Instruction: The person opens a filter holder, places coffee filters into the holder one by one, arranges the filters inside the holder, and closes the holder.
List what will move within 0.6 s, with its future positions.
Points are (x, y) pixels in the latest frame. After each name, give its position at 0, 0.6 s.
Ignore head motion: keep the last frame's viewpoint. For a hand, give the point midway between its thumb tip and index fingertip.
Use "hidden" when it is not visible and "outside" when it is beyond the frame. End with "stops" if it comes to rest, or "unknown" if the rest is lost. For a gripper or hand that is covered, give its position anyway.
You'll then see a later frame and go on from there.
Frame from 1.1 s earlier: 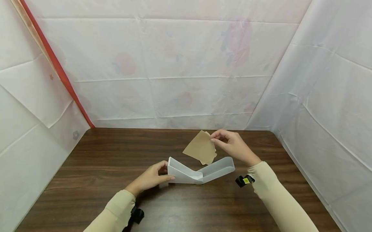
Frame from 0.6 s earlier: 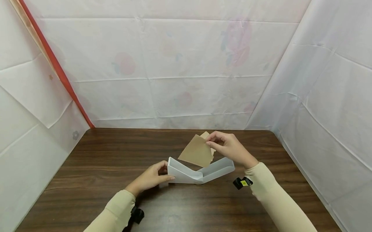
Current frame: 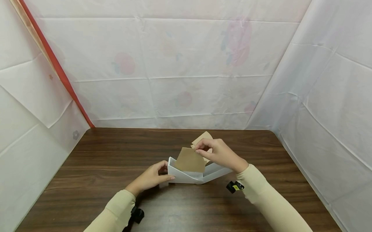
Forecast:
right hand: (191, 153) (184, 158)

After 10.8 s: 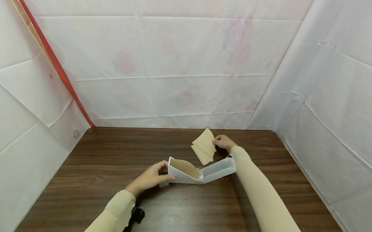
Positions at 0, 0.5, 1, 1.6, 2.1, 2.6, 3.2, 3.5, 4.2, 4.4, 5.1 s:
brown paper coffee filter: (205, 142) (205, 141) (205, 139) (205, 139) (204, 140) (203, 140) (203, 141) (202, 143) (199, 148) (197, 150) (193, 157)
right hand: (210, 143) (209, 141) (209, 138) (209, 138) (208, 137) (209, 138) (210, 139) (210, 140) (206, 145) (205, 146) (198, 153)

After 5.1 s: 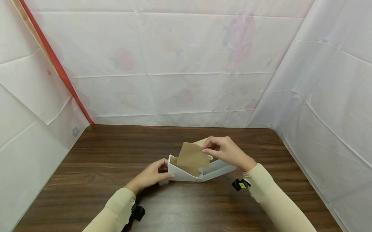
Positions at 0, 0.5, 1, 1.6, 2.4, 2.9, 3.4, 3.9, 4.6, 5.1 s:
brown paper coffee filter: (192, 155) (190, 161) (188, 164) (186, 166) stops
right hand: (198, 152) (194, 156) (190, 159) (188, 163) (186, 166) (186, 165) (187, 164) (188, 163) (198, 155) (203, 151)

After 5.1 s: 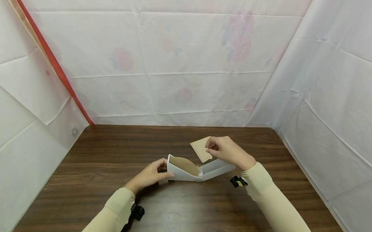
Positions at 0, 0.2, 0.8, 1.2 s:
right hand: (202, 150) (204, 149) (209, 145) (210, 146)

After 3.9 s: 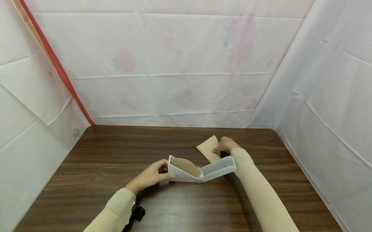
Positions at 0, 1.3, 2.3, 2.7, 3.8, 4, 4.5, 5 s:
brown paper coffee filter: (209, 148) (209, 148) (208, 146) (207, 143) (204, 142) (203, 142) (201, 144) (197, 147)
right hand: (211, 150) (213, 151) (211, 143) (210, 139) (208, 136) (208, 136) (206, 138) (203, 141)

